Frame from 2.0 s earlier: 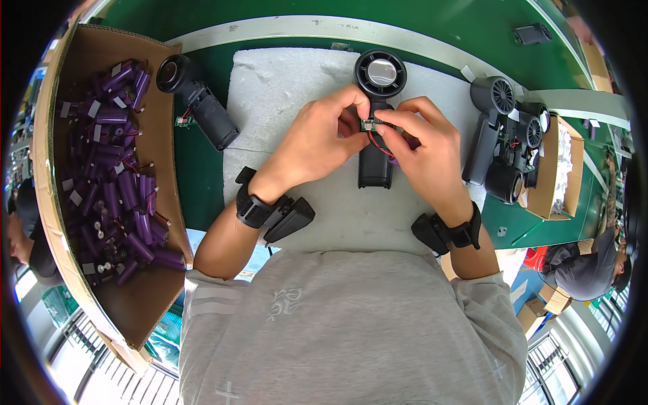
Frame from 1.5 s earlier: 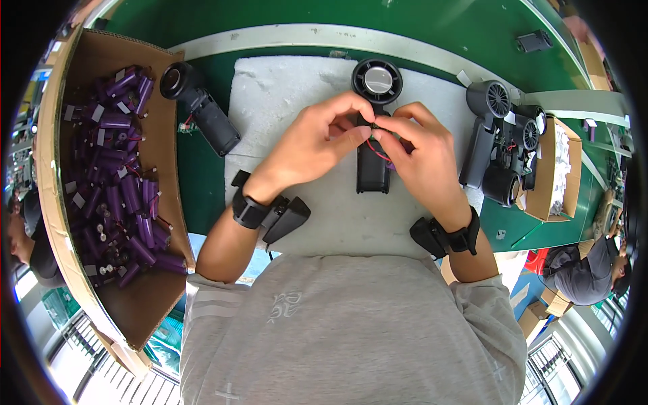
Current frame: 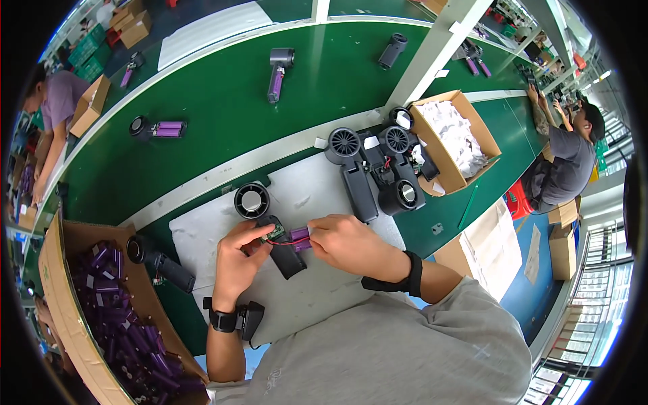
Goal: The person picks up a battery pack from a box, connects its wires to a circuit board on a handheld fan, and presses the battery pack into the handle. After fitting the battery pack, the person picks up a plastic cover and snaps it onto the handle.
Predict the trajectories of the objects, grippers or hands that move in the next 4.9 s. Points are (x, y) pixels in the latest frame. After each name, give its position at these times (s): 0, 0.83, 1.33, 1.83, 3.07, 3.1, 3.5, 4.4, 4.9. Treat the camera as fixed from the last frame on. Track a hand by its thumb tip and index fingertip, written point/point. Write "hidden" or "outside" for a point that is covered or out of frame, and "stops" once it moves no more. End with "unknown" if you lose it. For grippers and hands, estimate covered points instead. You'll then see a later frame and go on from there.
purple battery pack: (303, 238) (302, 238) (301, 240) (306, 236) (317, 252) (314, 253) (309, 257) (294, 257) (292, 252)
right hand: (318, 243)/(322, 240) (317, 242)/(322, 238) (318, 248)/(318, 242) (327, 234)/(327, 230) (319, 260)/(292, 236) (319, 263)/(289, 235) (332, 287)/(285, 242) (313, 276)/(282, 245) (310, 268)/(281, 245)

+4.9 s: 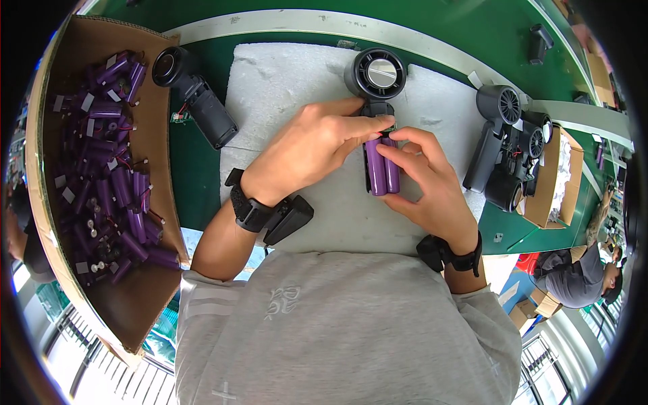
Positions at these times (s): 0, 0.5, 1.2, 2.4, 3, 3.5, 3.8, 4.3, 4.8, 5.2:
black handheld fan: (379, 111) (374, 110) (368, 111) (364, 109) (364, 108) (360, 118) (361, 118) (360, 121) outside outside
purple battery pack: (383, 166) (379, 162) (375, 163) (369, 155) (368, 154) (363, 167) (364, 170) (361, 179) outside outside
left hand: (365, 136)/(389, 115) (367, 136)/(390, 117) (374, 133)/(388, 117) (370, 153)/(387, 123) (370, 153)/(386, 119) (371, 151)/(386, 116) (371, 151)/(387, 117) (372, 143)/(389, 101) (372, 108)/(377, 73) (370, 129)/(381, 103)
right hand: (386, 194)/(380, 151) (387, 189)/(385, 160) (387, 187)/(401, 170) (383, 188)/(399, 167) (380, 183)/(384, 149) (381, 185)/(375, 133) (380, 188)/(376, 137) (379, 181)/(377, 132) (316, 72)/(307, 29) (239, 105)/(238, 81)

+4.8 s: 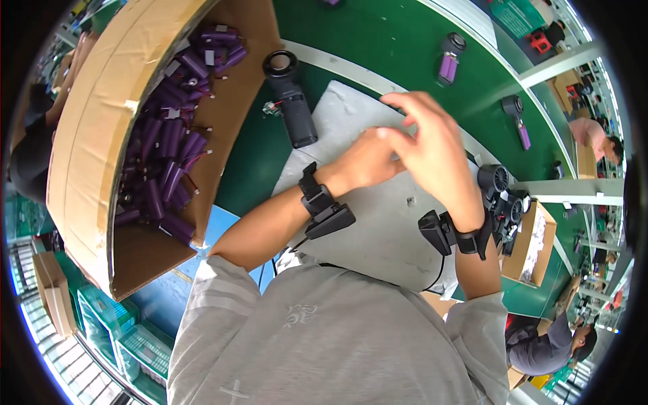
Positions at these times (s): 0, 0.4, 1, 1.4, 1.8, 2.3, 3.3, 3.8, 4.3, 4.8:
black handheld fan: (291, 97) (293, 98) (342, 94) (426, 149) (408, 182) (412, 197) (419, 187) (414, 183) (428, 180) (430, 179)
purple battery pack: hidden hidden hidden hidden hidden hidden hidden (475, 190) (453, 205) (425, 216)
left hand: (408, 165)/(418, 141) (401, 180)/(413, 163) (411, 172)/(415, 166) (407, 154)/(409, 155) (419, 188)/(414, 171) (420, 193)/(426, 175) (423, 185)/(439, 167) (409, 191)/(412, 182) (407, 196)/(411, 185) (400, 198)/(408, 189)
right hand: (390, 124)/(396, 94) (311, 126)/(317, 108) (379, 104)/(373, 95) (451, 176)/(454, 173) (424, 201)/(427, 197) (249, 164)/(246, 146) (211, 132)/(212, 130) (509, 137)/(497, 142) (460, 180)/(450, 192) (404, 214)/(418, 195)

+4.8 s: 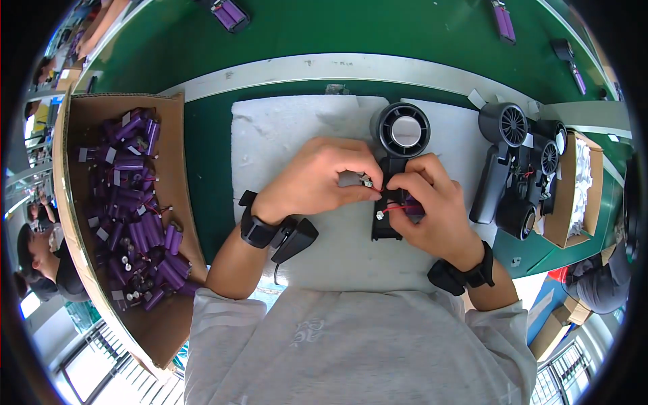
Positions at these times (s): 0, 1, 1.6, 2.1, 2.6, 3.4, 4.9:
purple battery pack: (413, 208) (419, 201) (418, 194) (423, 196) (418, 203) (427, 198) (421, 201)
left hand: (372, 197)/(375, 185) (363, 195)/(381, 178) (356, 189)/(374, 188) (363, 193)/(380, 187) (377, 188)/(375, 187) (383, 183)/(374, 191) (364, 192)/(381, 174)
right hand: (388, 209)/(394, 186) (397, 194)/(394, 188) (395, 196)/(394, 189) (389, 199)/(394, 191) (394, 199)/(403, 198) (392, 189)/(393, 179) (396, 198)/(397, 192)

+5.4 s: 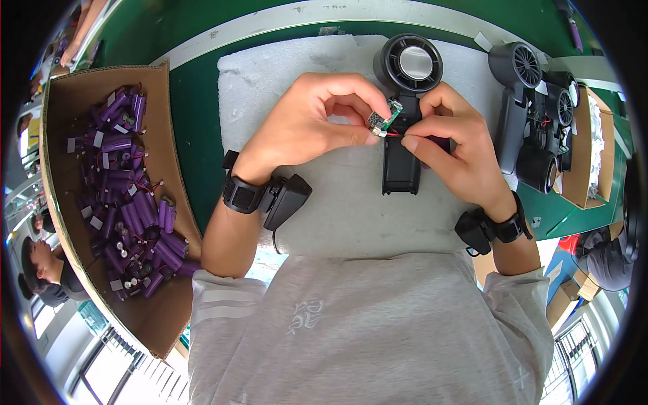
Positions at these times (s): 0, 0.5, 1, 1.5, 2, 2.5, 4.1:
left hand: (370, 143)/(384, 120) (371, 148)/(381, 129) (377, 137)/(399, 110) (382, 129)/(410, 101) (379, 128)/(400, 104) (373, 130)/(395, 112) (388, 128)/(399, 101)
right hand: (412, 143)/(412, 138) (414, 139)/(414, 137) (417, 137)/(417, 137) (409, 130)/(411, 102) (407, 131)/(412, 104) (398, 132)/(405, 105) (406, 118)/(411, 103)

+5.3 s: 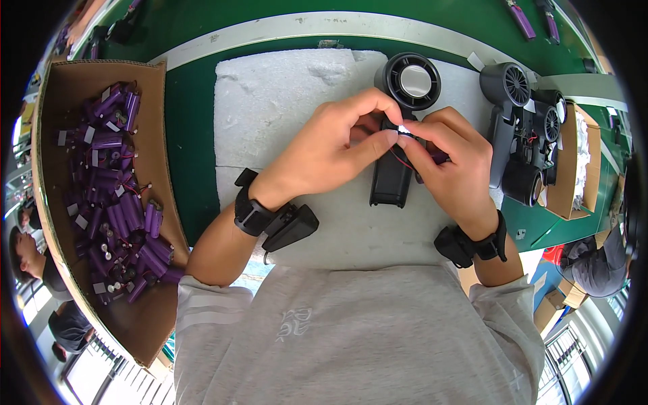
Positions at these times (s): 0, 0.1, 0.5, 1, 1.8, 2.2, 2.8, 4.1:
black handheld fan: (399, 127) (398, 129) (397, 129) (373, 98) (382, 103) (366, 106) (362, 103) (361, 103)
purple battery pack: (433, 155) (433, 157) (430, 159) (420, 143) (418, 146) (405, 145) (398, 143) (406, 145)
left hand: (387, 144)/(393, 122) (386, 139)/(397, 126) (381, 141)/(406, 137) (357, 123)/(388, 106) (359, 129)/(385, 111) (345, 129)/(370, 110) (343, 125)/(366, 107) (343, 125)/(366, 104)
right hand: (402, 138)/(409, 126) (402, 139)/(408, 128) (400, 146)/(408, 125) (416, 151)/(416, 118) (433, 161)/(437, 157) (420, 164)/(428, 162) (417, 178)/(421, 167) (427, 160)/(434, 154)

